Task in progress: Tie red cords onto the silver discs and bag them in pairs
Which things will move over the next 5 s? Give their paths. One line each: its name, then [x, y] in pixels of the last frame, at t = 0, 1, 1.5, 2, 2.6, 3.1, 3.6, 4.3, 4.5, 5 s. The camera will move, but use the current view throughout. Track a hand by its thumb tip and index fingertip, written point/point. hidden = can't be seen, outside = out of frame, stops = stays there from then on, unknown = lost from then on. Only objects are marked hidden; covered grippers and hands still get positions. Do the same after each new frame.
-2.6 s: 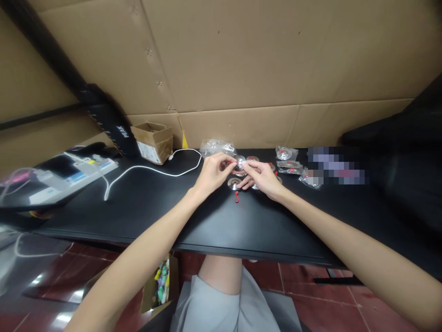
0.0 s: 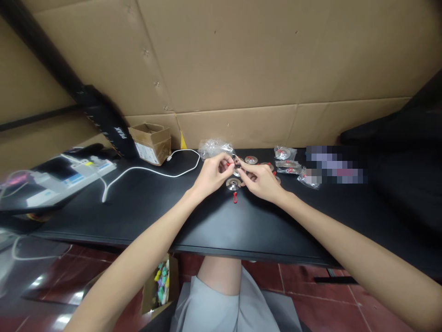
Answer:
silver disc: [237, 161] [240, 158] [240, 159] [237, 158] [238, 162] [239, 162] [254, 150] [247, 156] [242, 159] [237, 158]
right hand: [239, 172]/[234, 160] [243, 165]/[241, 151] [242, 166]/[240, 152] [241, 169]/[237, 154] [240, 171]/[238, 164] [242, 169]/[239, 163] [254, 156]/[256, 153] [247, 154]/[248, 161] [242, 158]/[245, 165] [237, 166]/[237, 164]

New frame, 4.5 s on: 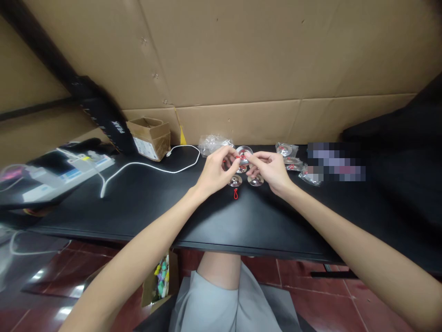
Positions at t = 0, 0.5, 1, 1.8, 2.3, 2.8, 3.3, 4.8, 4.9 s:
red cord: [241, 156] [237, 155] [240, 156] [236, 156] [233, 152] [231, 154] [233, 157] [239, 155] [240, 155]
right hand: [244, 154]/[246, 161] [239, 162]/[238, 160] [238, 162]/[237, 156] [235, 166]/[234, 154] [235, 167]/[235, 152] [235, 166]/[235, 152] [236, 168]/[234, 155] [238, 165]/[237, 152] [240, 164]/[239, 151]

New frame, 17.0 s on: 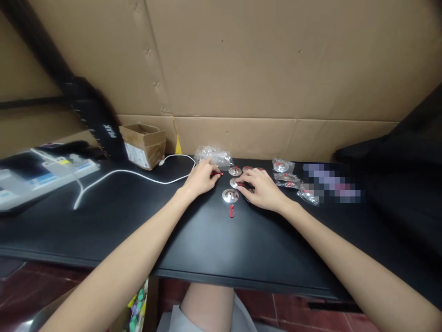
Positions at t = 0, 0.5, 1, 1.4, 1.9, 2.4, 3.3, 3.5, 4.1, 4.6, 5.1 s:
silver disc: [230, 196] [230, 196] [230, 196] [230, 196] [230, 196] [233, 195] [237, 181] [238, 179] [243, 176] [243, 172] [242, 176]
red cord: [218, 173] [225, 171] [229, 173] [230, 171] [226, 168] [224, 166] [223, 164] [225, 167] [235, 174] [241, 173] [239, 176]
left hand: [220, 175]/[221, 174] [221, 172]/[226, 174] [228, 173]/[232, 173] [228, 172]/[229, 174] [222, 170]/[225, 171] [222, 169]/[224, 170] [220, 166]/[225, 166] [223, 166]/[230, 163] [237, 178]/[238, 175] [238, 176]/[241, 173] [240, 177]/[239, 177]
right hand: [240, 186]/[234, 183] [244, 179]/[240, 184] [244, 179]/[240, 178] [241, 179]/[239, 181] [240, 181]/[233, 178] [233, 202]/[225, 185] [242, 186]/[230, 175] [243, 180]/[236, 168] [237, 183]/[240, 167] [242, 180]/[242, 159] [241, 181]/[236, 163]

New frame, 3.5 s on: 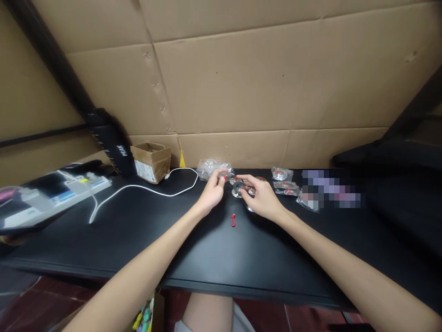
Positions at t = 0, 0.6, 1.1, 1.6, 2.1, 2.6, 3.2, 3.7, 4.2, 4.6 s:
red cord: [225, 178] [235, 184] [240, 183] [239, 186] [235, 187] [234, 187] [236, 183] [235, 181] [238, 184] [237, 185]
left hand: [223, 177]/[230, 174] [237, 188]/[237, 185] [238, 186]/[240, 183] [239, 187]/[239, 187] [236, 188]/[237, 188] [238, 186]/[238, 188] [238, 183]/[241, 182] [239, 183]/[238, 179] [247, 190]/[242, 174] [246, 188]/[240, 180]
right hand: [242, 190]/[235, 179] [237, 193]/[239, 177] [241, 190]/[241, 171] [241, 191]/[235, 175] [243, 193]/[232, 176] [244, 192]/[233, 179] [245, 189]/[235, 172] stops

